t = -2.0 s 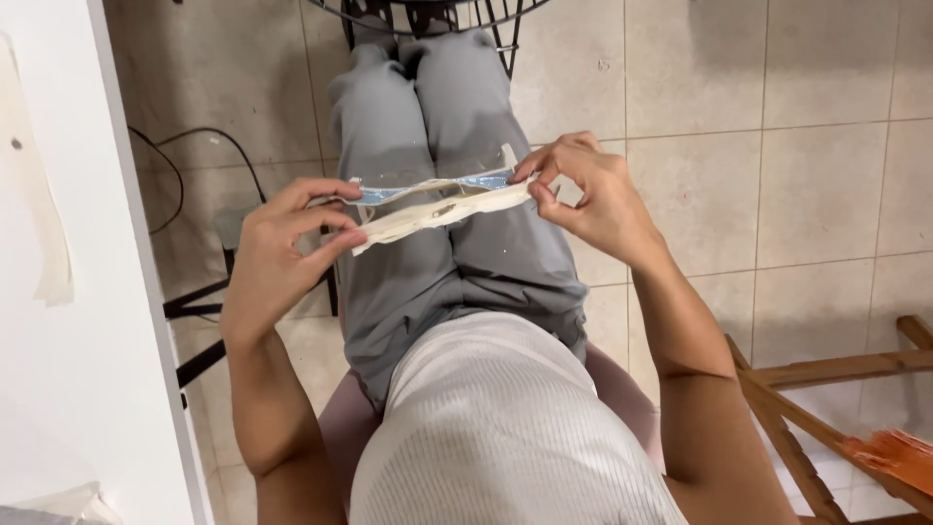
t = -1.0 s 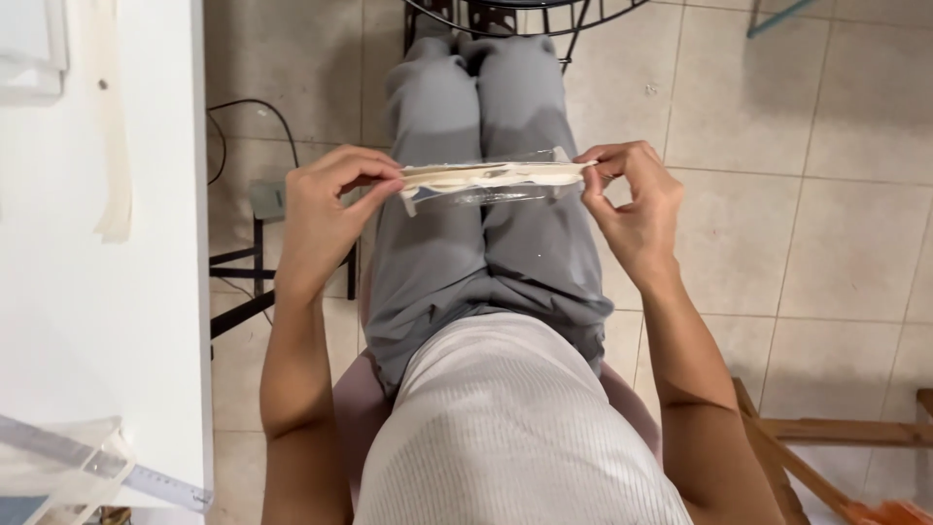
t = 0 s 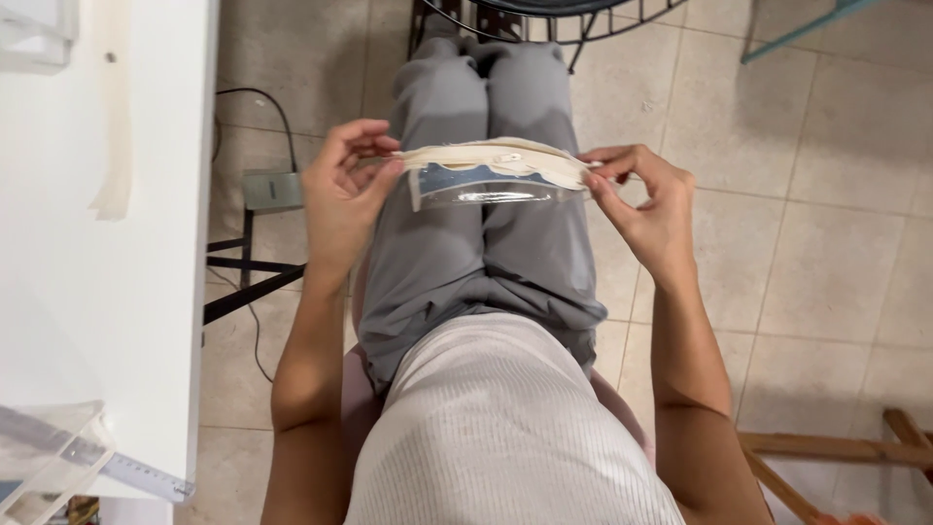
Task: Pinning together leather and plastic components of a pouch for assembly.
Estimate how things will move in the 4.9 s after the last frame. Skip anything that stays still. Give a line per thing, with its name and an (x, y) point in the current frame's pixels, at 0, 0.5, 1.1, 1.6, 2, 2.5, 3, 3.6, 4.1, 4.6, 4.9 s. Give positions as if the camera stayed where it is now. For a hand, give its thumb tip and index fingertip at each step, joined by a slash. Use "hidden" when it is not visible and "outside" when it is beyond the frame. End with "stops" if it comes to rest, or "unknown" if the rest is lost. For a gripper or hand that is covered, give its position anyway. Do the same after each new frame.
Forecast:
clear plastic pouch with cream zipper and blue trim: (493, 171) (504, 169) (501, 179) (495, 183) (494, 182) (494, 180) (492, 181) (486, 204) (486, 183) (485, 166) (481, 169)
left hand: (401, 158)/(382, 122) (443, 177)/(430, 165) (570, 174)/(559, 176) (563, 167)/(554, 172) (572, 169)/(565, 168) (576, 160)/(573, 165) (574, 168)/(576, 167) (569, 194)/(563, 191) (557, 163)/(546, 169) (550, 142)/(543, 154) (547, 145)/(540, 155)
right hand: (585, 174)/(595, 179) (587, 171)/(593, 171) (605, 161)/(583, 168) (584, 173)/(588, 165) (583, 166)/(594, 166) (585, 164)/(595, 161) (583, 173)/(585, 164) (578, 193)/(581, 185) (551, 23)/(553, 37) outside outside

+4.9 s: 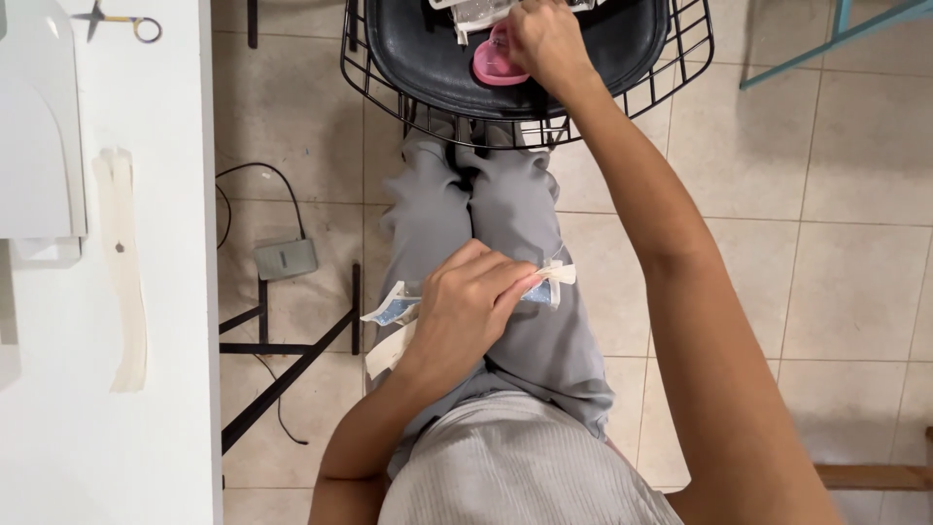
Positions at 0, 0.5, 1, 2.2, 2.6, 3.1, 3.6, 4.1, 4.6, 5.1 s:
clear plastic pouch with cream zipper and blue trim: (469, 298) (473, 302) (470, 312) (478, 323) (478, 317) (475, 318) (476, 316) (477, 318) (477, 320) (500, 324)
small sewing pin: hidden (506, 51) hidden hidden (579, 279) (571, 287) hidden hidden hidden hidden
left hand: (535, 276)/(529, 282) (542, 277)/(536, 276) (538, 285)/(533, 284) (543, 294)/(541, 297) (543, 294)/(545, 299) (543, 293)/(545, 301) (548, 300)/(543, 296) (548, 302)/(553, 307) (532, 297)/(552, 304) (513, 331)/(505, 324)
right hand: (511, 38)/(521, 34) (512, 72)/(517, 61) (588, 443)/(588, 421) outside (571, 289)/(582, 289) (557, 291)/(572, 294) (556, 288)/(570, 287) (558, 284)/(571, 287) (549, 288)/(557, 287) (560, 297)/(576, 272)

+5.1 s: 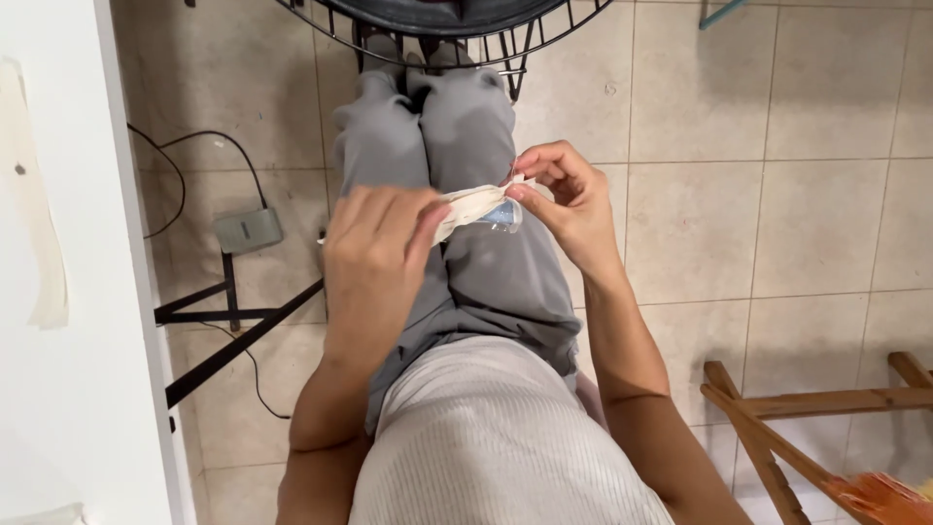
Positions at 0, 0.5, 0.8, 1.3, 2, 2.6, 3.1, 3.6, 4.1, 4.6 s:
left hand: (450, 210)/(441, 204) (443, 226)/(431, 230) (444, 223)/(435, 231) (439, 215)/(428, 228) (454, 216)/(459, 219) (459, 210)/(459, 218) (455, 203)/(456, 212) (458, 204)/(466, 209) stops
right hand: (505, 190)/(517, 162) (513, 198)/(519, 176) (486, 220)/(483, 201) (478, 215)/(477, 212) (473, 216)/(474, 215) outside (544, 449)/(561, 492) (498, 200)/(493, 204) (506, 193)/(494, 201) (499, 192)/(492, 197)

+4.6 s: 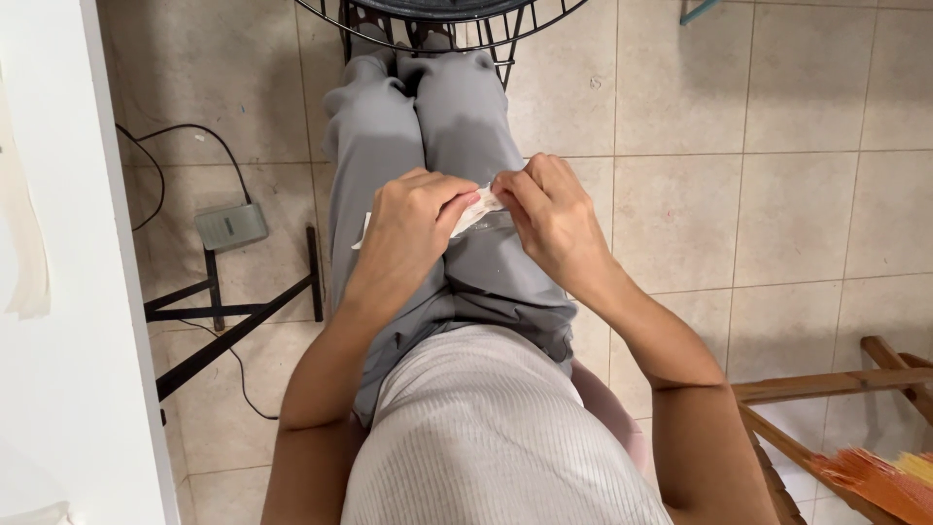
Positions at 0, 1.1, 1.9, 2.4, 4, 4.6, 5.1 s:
clear plastic pouch with cream zipper and blue trim: (459, 213) (451, 217) (455, 223) (458, 225) (449, 189) (448, 174) (445, 177)
left hand: (470, 195)/(478, 201) (437, 230)/(422, 225) (438, 226)/(419, 241) (447, 229)/(431, 238) (422, 203)/(426, 208) (424, 187)/(423, 194) (421, 191)/(421, 192)
right hand: (505, 186)/(498, 190) (495, 202)/(498, 198) (478, 217)/(481, 210) (475, 216)/(480, 217) unknown

